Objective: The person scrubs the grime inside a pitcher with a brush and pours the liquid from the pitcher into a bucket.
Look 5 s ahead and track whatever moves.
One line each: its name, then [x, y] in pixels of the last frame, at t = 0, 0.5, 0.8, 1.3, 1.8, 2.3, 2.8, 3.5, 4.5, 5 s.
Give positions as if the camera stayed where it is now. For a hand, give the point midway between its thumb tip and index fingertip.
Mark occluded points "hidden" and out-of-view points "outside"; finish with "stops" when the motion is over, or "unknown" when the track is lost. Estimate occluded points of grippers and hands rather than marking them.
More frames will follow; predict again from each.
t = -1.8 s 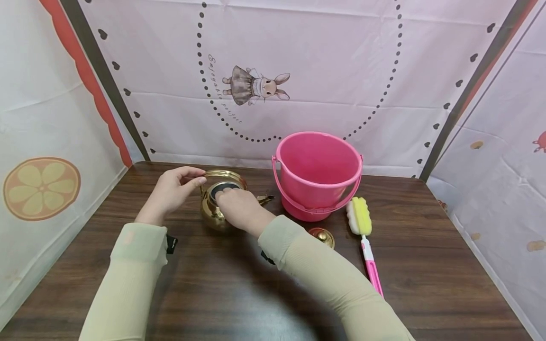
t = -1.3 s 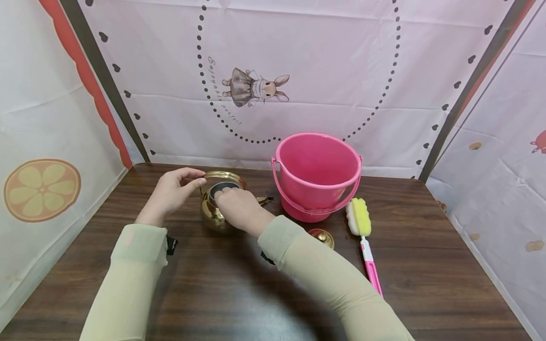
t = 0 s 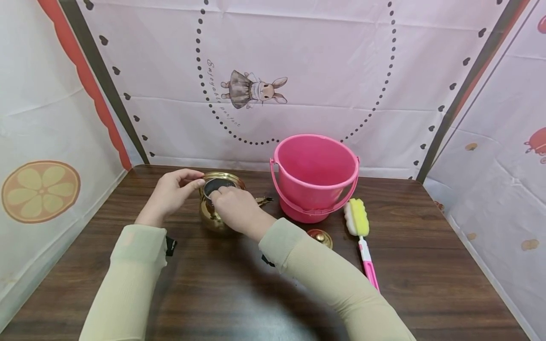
metal tea strainer: [219, 190] [219, 191] [217, 195] [219, 199] [223, 202] [225, 204] [228, 206] [234, 208] [243, 211] [248, 212]
right hand: [206, 199] [206, 202] [208, 207] [210, 213] [214, 215] [217, 218] [220, 220] [227, 221] [235, 223] [239, 226]

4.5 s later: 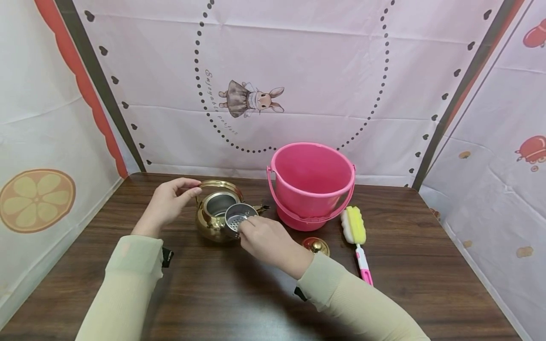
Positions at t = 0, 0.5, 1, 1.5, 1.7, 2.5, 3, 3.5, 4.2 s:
metal tea strainer: [241, 218] [245, 219] [249, 221] [254, 222] [256, 222] [261, 225] [263, 226] [265, 227] [270, 230]
right hand: [232, 231] [236, 233] [240, 235] [244, 236] [246, 236] [251, 238] [253, 239] [255, 241] [260, 242]

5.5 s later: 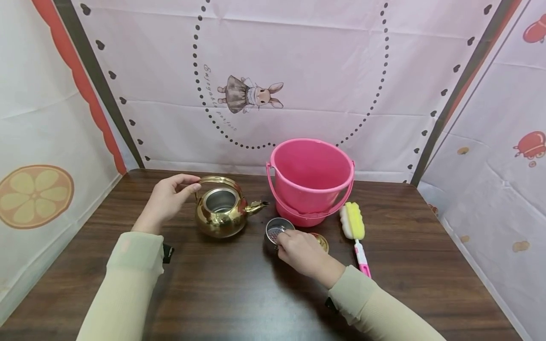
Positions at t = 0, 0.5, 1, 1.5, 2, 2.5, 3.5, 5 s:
metal tea strainer: [279, 231] [281, 233] [282, 235] [283, 238] stops
right hand: [270, 245] [272, 247] [275, 248] [275, 251] [275, 252] [275, 252] [270, 243] [289, 244]

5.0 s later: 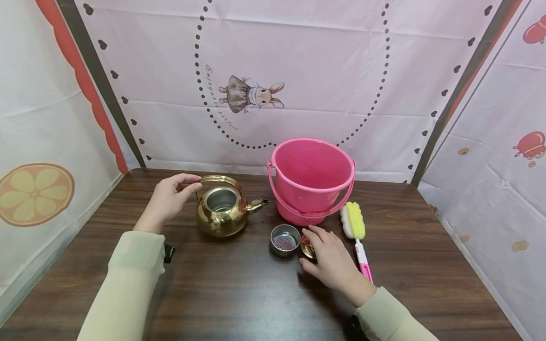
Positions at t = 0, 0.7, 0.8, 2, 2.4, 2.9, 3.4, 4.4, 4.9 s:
right hand: [290, 243] [300, 245] [302, 245] [326, 247] [334, 248] [341, 253] [342, 257] [349, 276] [355, 278]

